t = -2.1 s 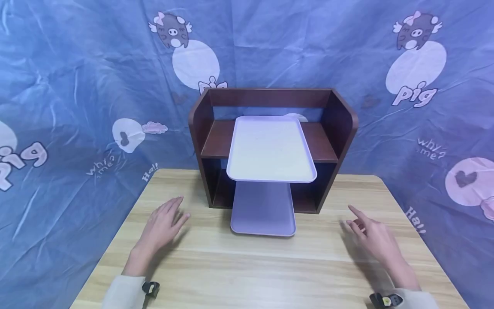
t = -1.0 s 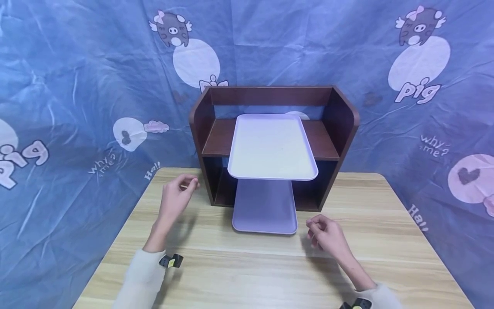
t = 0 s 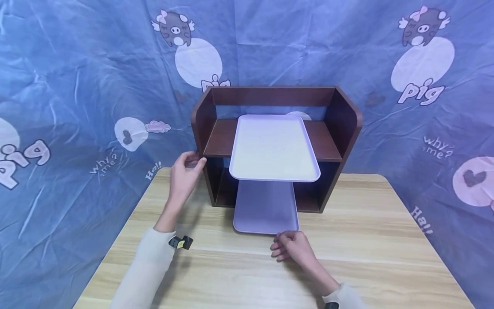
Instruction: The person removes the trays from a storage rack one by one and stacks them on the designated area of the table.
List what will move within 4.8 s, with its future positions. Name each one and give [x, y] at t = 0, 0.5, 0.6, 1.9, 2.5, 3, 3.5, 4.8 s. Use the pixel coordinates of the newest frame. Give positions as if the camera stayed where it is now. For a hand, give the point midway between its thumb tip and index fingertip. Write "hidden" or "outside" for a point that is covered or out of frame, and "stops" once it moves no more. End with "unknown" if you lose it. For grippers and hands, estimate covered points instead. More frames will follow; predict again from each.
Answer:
lavender plastic tray: [266, 200] [266, 200] [266, 200] [276, 200] [274, 200] [275, 200] [275, 202] [274, 213]
right hand: [282, 242] [280, 242] [280, 241] [295, 225] [300, 228] [305, 222] [314, 219] [329, 220]

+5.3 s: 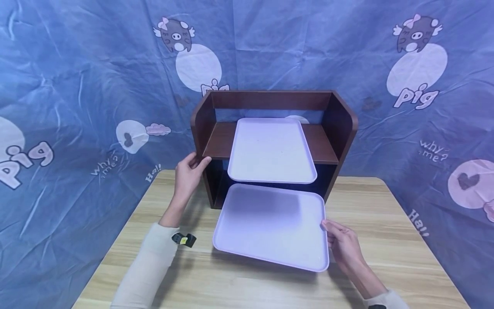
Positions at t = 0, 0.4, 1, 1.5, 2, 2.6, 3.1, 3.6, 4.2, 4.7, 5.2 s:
lavender plastic tray: [272, 224] [272, 233] [272, 245] [270, 249] stops
right hand: [328, 226] [327, 229] [326, 240] [323, 245] [319, 245] [319, 248] [320, 248] [321, 244] [314, 220] [305, 202] [296, 188]

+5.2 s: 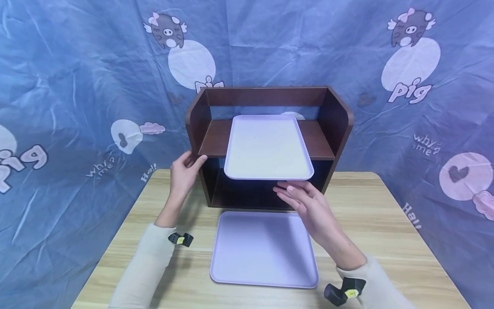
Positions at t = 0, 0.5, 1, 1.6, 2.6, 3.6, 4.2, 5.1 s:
lavender plastic tray: [267, 145] [267, 145] [267, 145] [273, 148] [277, 147] [278, 146] [279, 148] [270, 161]
right hand: [293, 185] [285, 175] [289, 172] [296, 174] [306, 171] [320, 166] [332, 166] [340, 167]

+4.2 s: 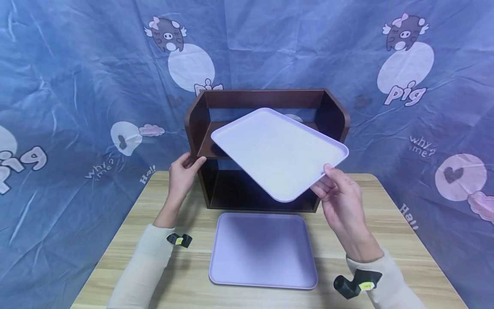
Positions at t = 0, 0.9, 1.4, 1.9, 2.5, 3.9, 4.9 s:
lavender plastic tray: [277, 149] [268, 162] [268, 175] [271, 189] [274, 202] [272, 224] [268, 233]
right hand: [329, 166] [337, 167] [341, 172] [342, 181] [341, 194] [331, 215] [323, 224]

